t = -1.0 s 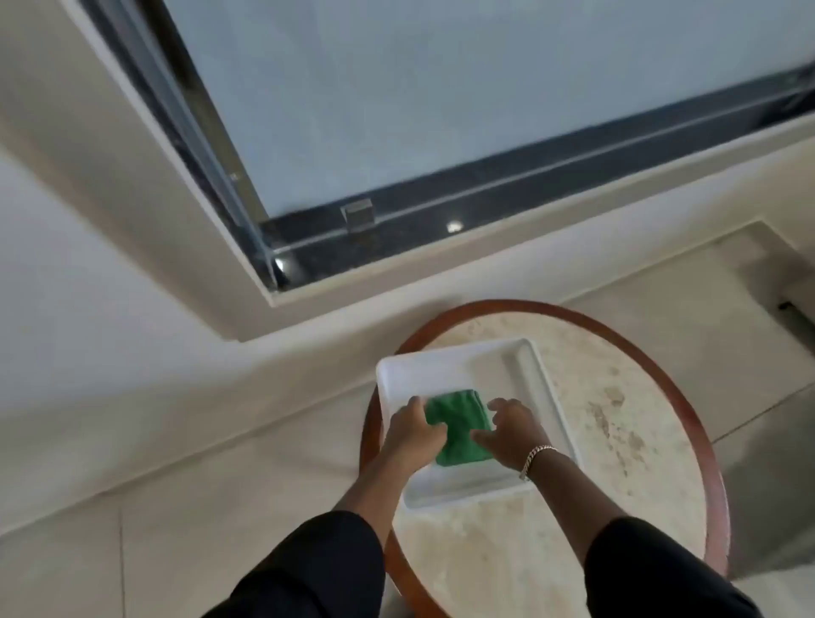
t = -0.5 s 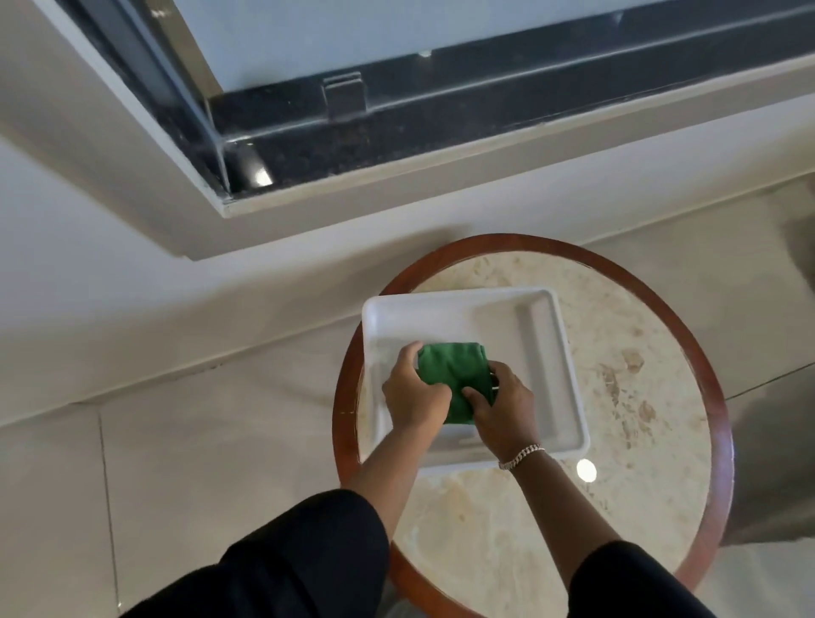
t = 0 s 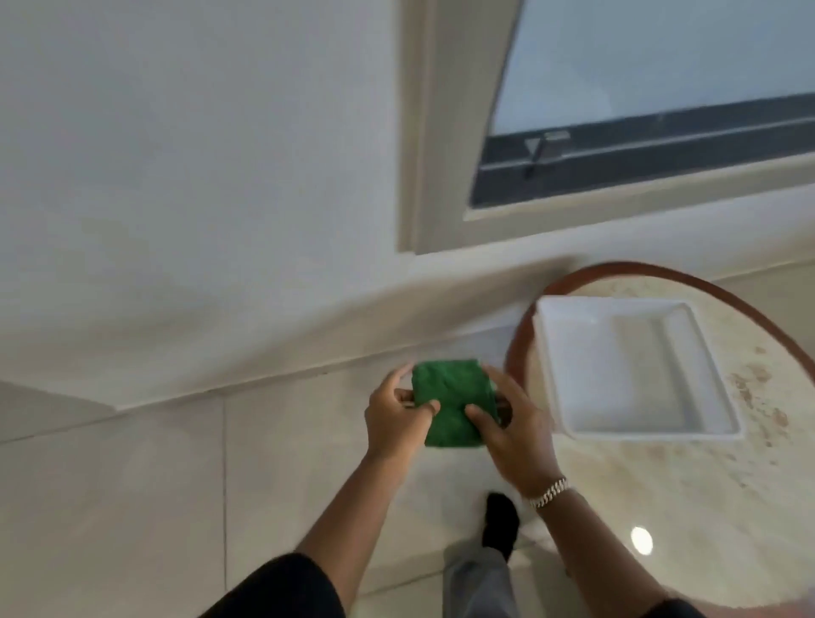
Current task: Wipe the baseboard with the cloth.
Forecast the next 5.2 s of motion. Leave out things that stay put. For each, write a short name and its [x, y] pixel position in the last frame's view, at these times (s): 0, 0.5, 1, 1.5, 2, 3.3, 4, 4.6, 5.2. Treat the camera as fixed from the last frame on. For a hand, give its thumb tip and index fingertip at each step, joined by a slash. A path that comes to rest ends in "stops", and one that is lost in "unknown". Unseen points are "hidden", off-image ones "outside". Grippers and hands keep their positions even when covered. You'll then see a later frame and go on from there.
green cloth: [453, 403] [302, 442] [320, 409] [321, 401] [347, 384] [333, 386] [310, 392] [297, 394] [289, 397]
left hand: [437, 406]/[418, 366] [288, 444]/[280, 416] [292, 424]/[284, 408] [295, 422]/[279, 400] [293, 416]/[272, 395] [287, 421]/[269, 397] [282, 421]/[264, 398] [282, 420]/[265, 398] [277, 425]/[258, 403]
right hand: [469, 414]/[484, 368] [312, 448]/[318, 424] [328, 408]/[331, 394] [307, 412]/[315, 395] [333, 386]/[342, 375] [324, 392]/[326, 381] [297, 399]/[299, 388] [287, 401]/[288, 389] [278, 401]/[281, 391]

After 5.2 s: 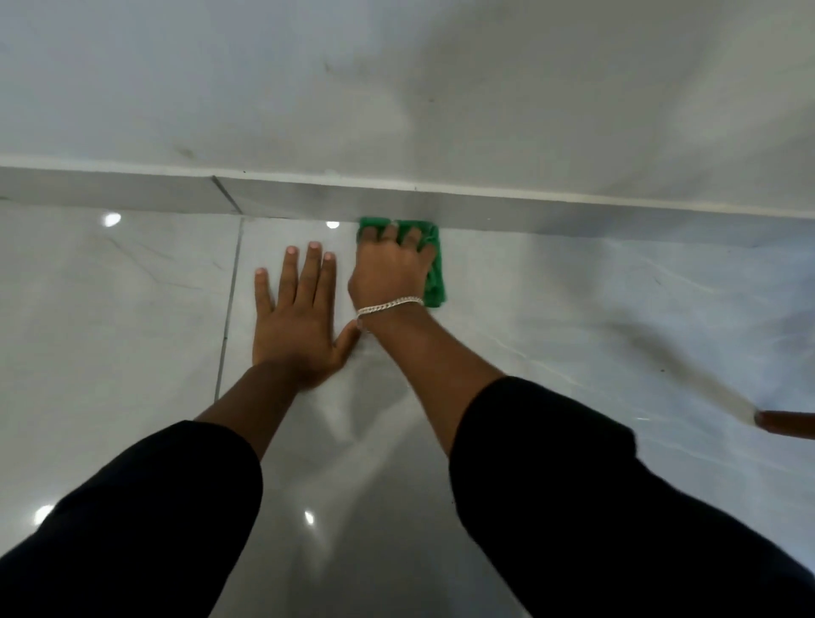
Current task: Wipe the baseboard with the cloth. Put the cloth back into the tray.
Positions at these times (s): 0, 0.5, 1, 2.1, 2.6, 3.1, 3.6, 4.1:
green cloth: [401, 260] [473, 264] [525, 268] [498, 259] [505, 251] [426, 247] [754, 178] hidden
left hand: [363, 316]/[326, 254] [361, 316]/[324, 256] [360, 317]/[322, 256] [360, 317]/[321, 255] [360, 317]/[320, 256] [360, 316]/[321, 254] outside/[711, 134] unknown
right hand: [376, 261]/[384, 240] [442, 261]/[452, 239] [497, 261]/[506, 243] [481, 263]/[474, 241] [499, 253]/[495, 228] [426, 243]/[424, 217] outside unknown

